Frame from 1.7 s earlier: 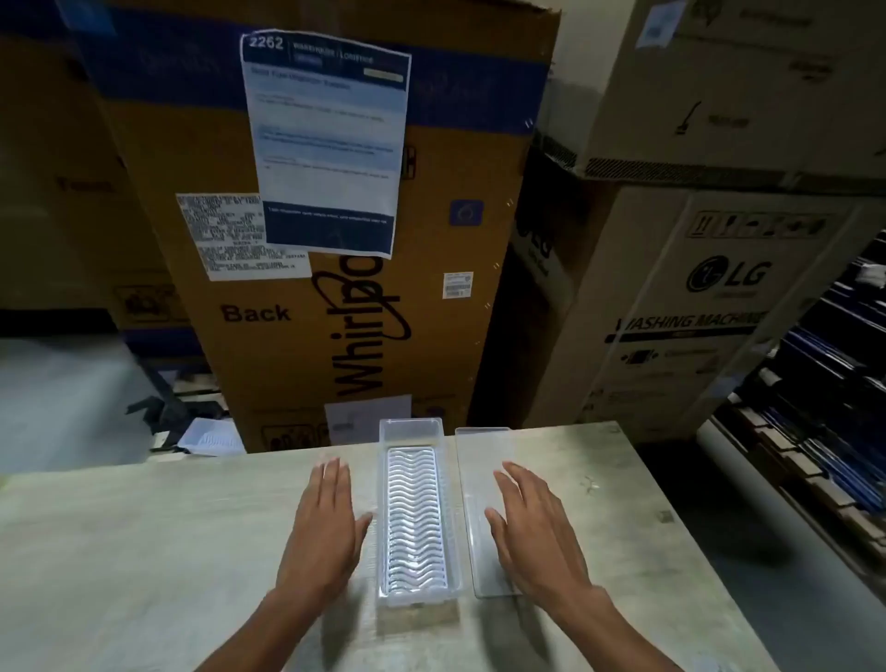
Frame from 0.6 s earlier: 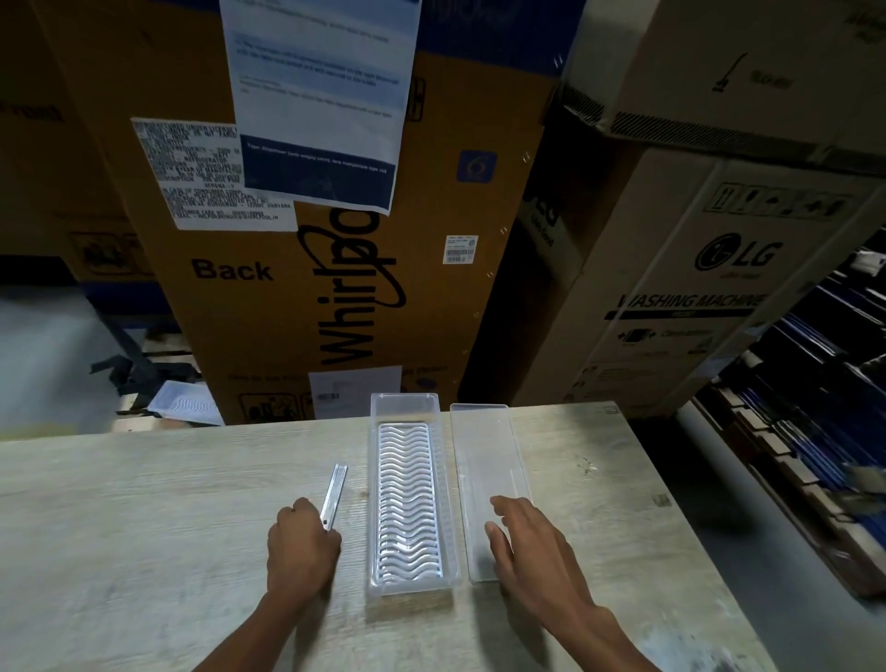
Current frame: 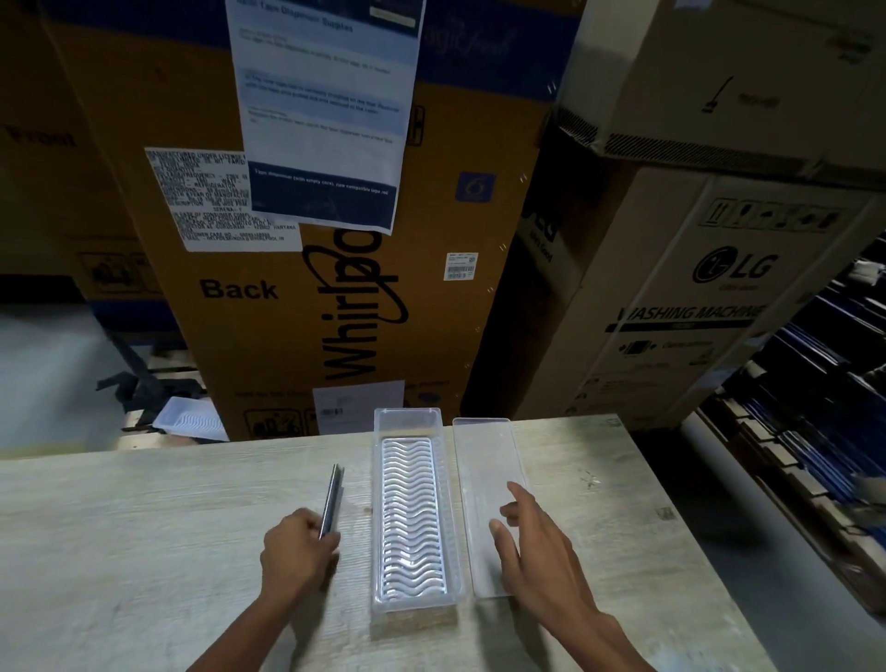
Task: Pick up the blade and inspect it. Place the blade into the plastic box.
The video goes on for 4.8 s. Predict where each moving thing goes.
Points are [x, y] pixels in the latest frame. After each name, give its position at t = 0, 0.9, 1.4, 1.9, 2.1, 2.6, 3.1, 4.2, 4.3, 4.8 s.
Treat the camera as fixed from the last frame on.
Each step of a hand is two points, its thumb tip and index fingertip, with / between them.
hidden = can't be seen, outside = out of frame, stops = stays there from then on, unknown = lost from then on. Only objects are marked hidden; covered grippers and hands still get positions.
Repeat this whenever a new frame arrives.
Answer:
silver utility knife: [328, 515] [439, 442] [503, 360] [561, 351] [571, 341] [603, 311] [638, 274] [644, 201] [642, 188] [604, 148]
left hand: [336, 535]/[329, 533] [456, 451]/[439, 462] [501, 392]/[511, 393] [542, 395]/[556, 386] [550, 392]/[566, 380] [571, 377]/[587, 366] [578, 383]/[611, 358] [608, 271]/[652, 239] [619, 252]/[656, 211] [577, 110]/[624, 142]
right hand: [495, 516]/[509, 478] [445, 436]/[429, 420] [503, 343]/[494, 326] [551, 327]/[580, 195] [568, 302]/[597, 166] [610, 252]/[626, 119] [682, 164]/[699, 3] [655, 156]/outside [650, 158]/outside [586, 204]/[617, 39]

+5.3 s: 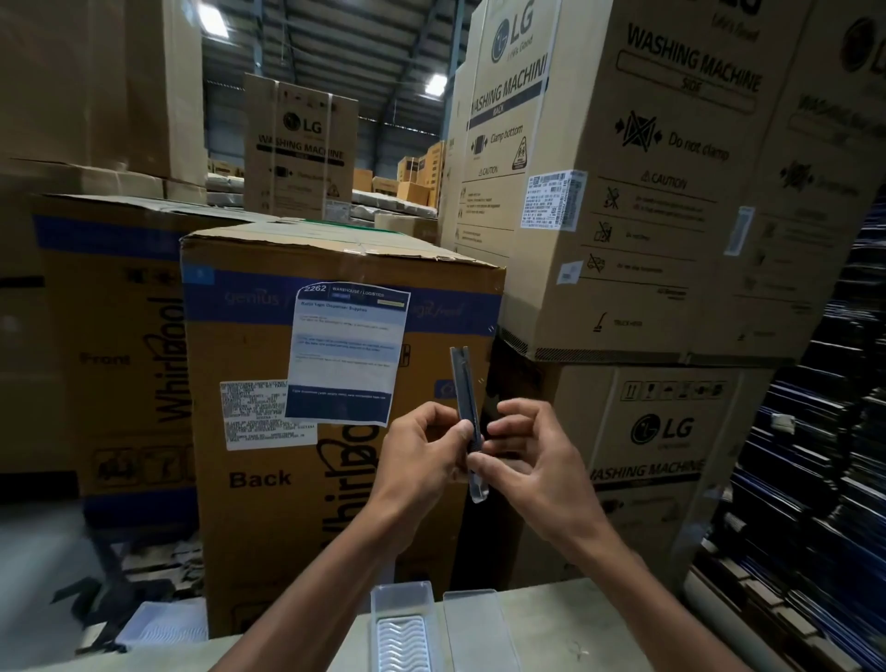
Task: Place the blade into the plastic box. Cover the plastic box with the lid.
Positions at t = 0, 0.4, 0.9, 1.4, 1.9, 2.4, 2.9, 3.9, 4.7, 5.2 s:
silver utility knife: [468, 424] [457, 440] [452, 504] [426, 628] outside outside stops
translucent plastic lid: [482, 640] [482, 640] [482, 640] [482, 640] [482, 640] [482, 640] [482, 640] [463, 644] [433, 562] [406, 621]
left hand: [467, 422]/[474, 424] [457, 445]/[459, 449] [428, 497]/[408, 463] [400, 563]/[365, 503] [388, 592]/[355, 534] [372, 612]/[343, 555] [373, 615]/[344, 559] [372, 649]/[350, 585] [380, 614]/[367, 577] outside/[384, 658]
right hand: [469, 462]/[494, 408] [447, 500]/[457, 463] [443, 550]/[453, 519] [410, 664]/[423, 639] outside outside outside outside [476, 582]/[478, 565] [447, 657]/[457, 633]

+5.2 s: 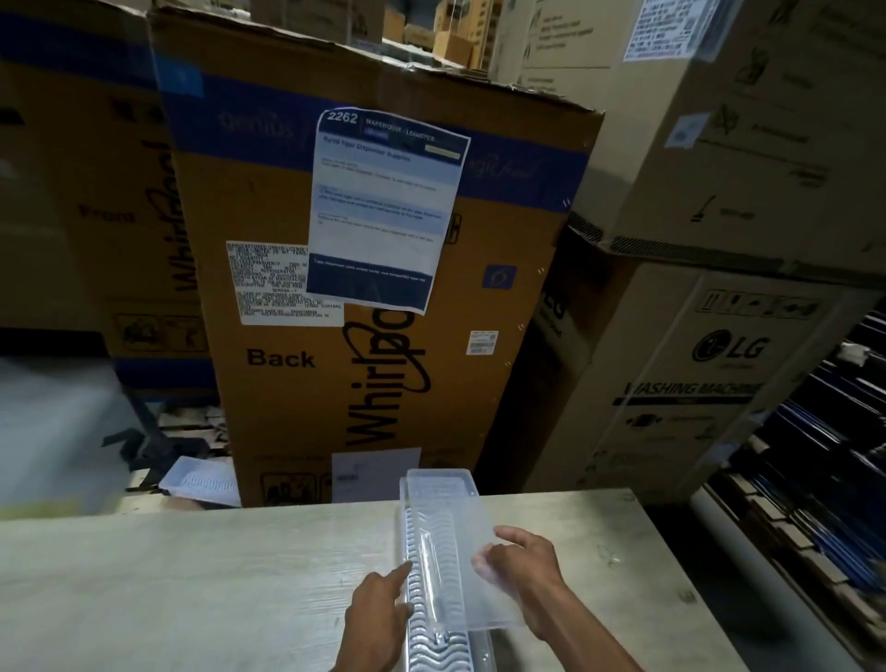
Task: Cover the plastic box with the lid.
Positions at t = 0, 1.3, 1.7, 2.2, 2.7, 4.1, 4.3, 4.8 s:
translucent plastic lid: [460, 547] [444, 576] stops
left hand: [412, 599]/[415, 551] [421, 571]/[420, 560] [406, 603]/[406, 577] [420, 625]/[414, 564] [423, 656]/[417, 572] [416, 592]/[418, 537] [413, 571]/[418, 534] [413, 577]/[418, 535]
right hand: [482, 558]/[492, 535] [474, 584]/[484, 561] [467, 606]/[487, 552] [499, 620]/[479, 568] [477, 646]/[480, 574] [469, 573]/[461, 547] [464, 579]/[463, 509] [470, 585]/[467, 501]

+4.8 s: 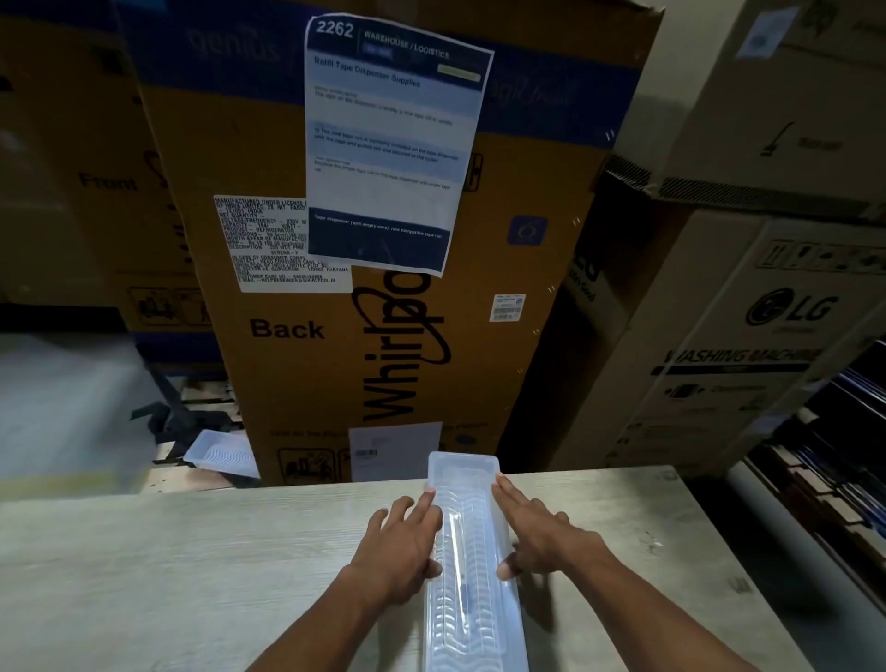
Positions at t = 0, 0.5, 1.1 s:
left hand: [434, 564]/[440, 519] [447, 566]/[451, 543] [445, 645]/[437, 543]
right hand: [497, 573]/[492, 482] [489, 571]/[486, 530] [500, 580]/[500, 521]

